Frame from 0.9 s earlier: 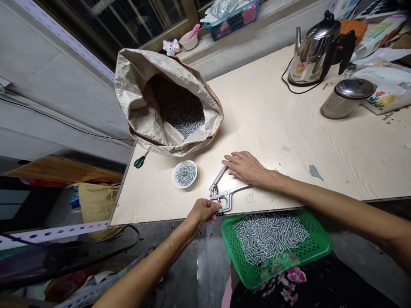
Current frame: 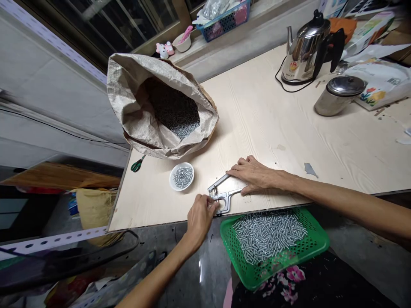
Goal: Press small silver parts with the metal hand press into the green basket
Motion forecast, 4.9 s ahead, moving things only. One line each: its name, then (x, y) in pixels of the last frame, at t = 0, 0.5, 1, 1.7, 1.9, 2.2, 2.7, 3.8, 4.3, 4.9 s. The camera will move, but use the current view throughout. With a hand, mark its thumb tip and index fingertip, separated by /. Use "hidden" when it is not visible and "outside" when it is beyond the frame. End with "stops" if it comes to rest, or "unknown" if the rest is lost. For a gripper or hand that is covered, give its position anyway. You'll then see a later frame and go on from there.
metal hand press: (226, 195) (231, 185) (221, 192) (221, 191) (221, 192) (221, 192) (222, 191) (220, 190) (221, 192) (223, 196)
small silver part: hidden hidden hidden hidden hidden hidden hidden (209, 200) (214, 201) (216, 206)
left hand: (220, 202)/(215, 203) (236, 190)/(234, 183) (212, 190)/(211, 186) (224, 217)/(225, 215) (206, 203)/(208, 198) (183, 182)/(185, 183) (186, 180)/(188, 179) (210, 200)/(212, 200) (213, 201)/(215, 202) (220, 205)/(214, 216)
right hand: (241, 193)/(229, 176) (240, 188)/(241, 181) (246, 194)/(240, 174) (247, 194)/(239, 178) (247, 193)/(239, 179) (247, 193)/(239, 179) (247, 194)/(240, 179) (229, 184)/(230, 189) (232, 188)/(231, 190) (232, 190)/(232, 191)

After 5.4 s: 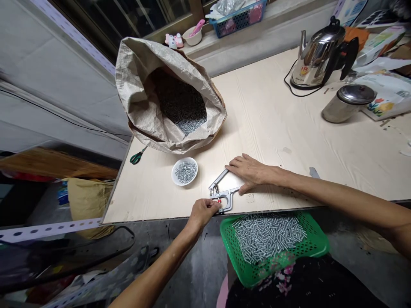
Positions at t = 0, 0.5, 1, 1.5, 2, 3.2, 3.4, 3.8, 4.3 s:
metal hand press: (227, 193) (228, 194) (229, 194) (229, 192) (235, 185) (223, 183) stops
small silver part: (219, 204) (220, 205) (220, 204) hidden hidden (216, 192) (216, 194) hidden hidden
left hand: (224, 203)/(219, 211) (223, 204)/(219, 211) (223, 203)/(219, 212) (228, 200)/(225, 191) (237, 192)/(235, 182) (216, 193)/(214, 199) (214, 192)/(212, 198) (217, 212)/(218, 215) (183, 169)/(183, 171)
right hand: (240, 194)/(228, 170) (240, 196)/(232, 173) (241, 197)/(232, 171) (240, 194)/(237, 179) (243, 189)/(243, 183) (237, 179)/(237, 181) stops

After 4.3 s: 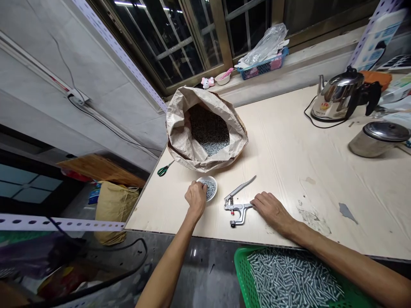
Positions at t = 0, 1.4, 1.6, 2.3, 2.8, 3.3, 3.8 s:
metal hand press: (241, 207) (241, 207) (241, 206) (241, 207) (242, 213) (245, 218) (247, 219)
small silver part: hidden hidden (220, 213) (232, 213) (234, 221) (235, 227) (236, 228)
left hand: (205, 185)/(204, 187) (213, 221)/(218, 222) (221, 215)/(221, 214) (232, 213)/(233, 214) (236, 220)/(234, 226) (238, 227)/(233, 236) (238, 227)/(233, 237)
right hand: (257, 204)/(254, 207) (251, 200)/(258, 209) (253, 202)/(257, 209) (255, 206)/(257, 211) (255, 209)/(258, 214) (258, 198)/(251, 189) (268, 226)/(253, 193)

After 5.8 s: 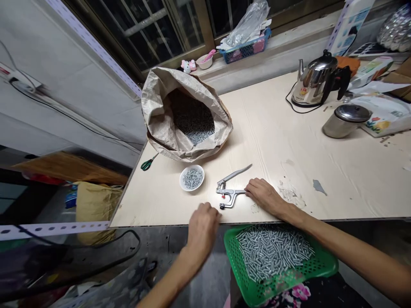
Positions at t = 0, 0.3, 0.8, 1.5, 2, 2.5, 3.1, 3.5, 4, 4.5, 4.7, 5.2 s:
metal hand press: (231, 192) (231, 192) (231, 190) (231, 191) (230, 192) (229, 193) (230, 193) (229, 193) (230, 198) (233, 202) stops
small silver part: hidden hidden hidden (200, 179) (206, 196) (214, 195) (220, 198) (221, 199) (221, 207) (224, 212) (225, 211) (228, 211)
left hand: (217, 215)/(217, 221) (199, 187)/(200, 187) (204, 174)/(203, 176) (201, 180)/(201, 183) (206, 197)/(207, 200) (215, 196)/(214, 196) (222, 197)/(218, 201) (224, 199)/(220, 201) (227, 206)/(221, 209) (232, 214)/(222, 217) (233, 214)/(223, 217) (236, 213)/(227, 216)

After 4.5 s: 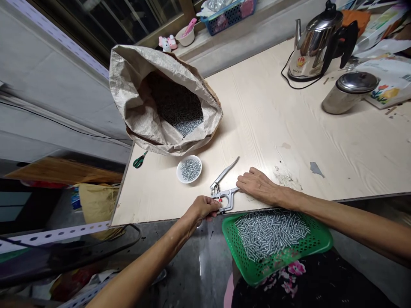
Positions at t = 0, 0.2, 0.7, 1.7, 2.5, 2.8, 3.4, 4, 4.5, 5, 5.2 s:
metal hand press: (228, 193) (229, 193) (231, 193) (234, 193) (236, 193) (243, 184) (241, 179) (232, 183) (233, 186) stops
small silver part: (220, 204) (220, 203) (223, 203) (226, 203) (227, 203) (227, 201) (226, 196) (224, 192) (223, 195) hidden hidden
left hand: (228, 205)/(218, 209) (229, 205)/(219, 209) (231, 204)/(222, 208) (234, 203)/(226, 206) (229, 198)/(224, 203) (247, 193)/(244, 173) (243, 182)/(240, 173) (224, 189)/(222, 194) (224, 192)/(222, 202) (248, 231)/(249, 222) (237, 240)/(220, 221)
right hand: (240, 185)/(242, 189) (239, 185)/(242, 188) (238, 180)/(240, 179) (247, 195)/(231, 171) (251, 193)/(248, 178) (252, 193)/(247, 176) (249, 183)/(246, 173) (256, 187)/(248, 179) (255, 186)/(258, 188) (258, 198)/(255, 189) (308, 215)/(303, 206)

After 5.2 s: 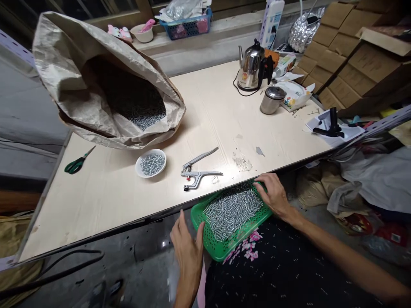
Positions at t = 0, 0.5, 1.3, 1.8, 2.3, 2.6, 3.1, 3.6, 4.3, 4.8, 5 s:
metal hand press: (196, 175) (196, 175) (196, 175) (196, 175) (195, 178) (196, 179) (194, 178) (194, 176) (193, 180) (198, 183) (199, 183)
small silver part: hidden hidden hidden hidden hidden hidden (174, 185) (176, 186) (187, 189) (190, 193) (191, 193)
left hand: (204, 222)/(187, 210) (203, 230)/(200, 224) (200, 236)/(195, 227) (196, 233)/(193, 225) (151, 171)/(154, 173) (155, 169)/(157, 173) (172, 186)/(174, 189) (175, 187)/(178, 186) (188, 187)/(189, 190) (195, 192)/(187, 200) (196, 191)/(188, 198)
right hand: (256, 185)/(253, 180) (268, 215)/(271, 221) (265, 215)/(257, 212) (271, 198)/(267, 192) (204, 182)/(197, 170) (205, 178)/(200, 170) (201, 173)/(206, 177) (199, 173)/(206, 177) (199, 177)/(204, 178) (205, 181)/(207, 179) (207, 164)/(204, 162)

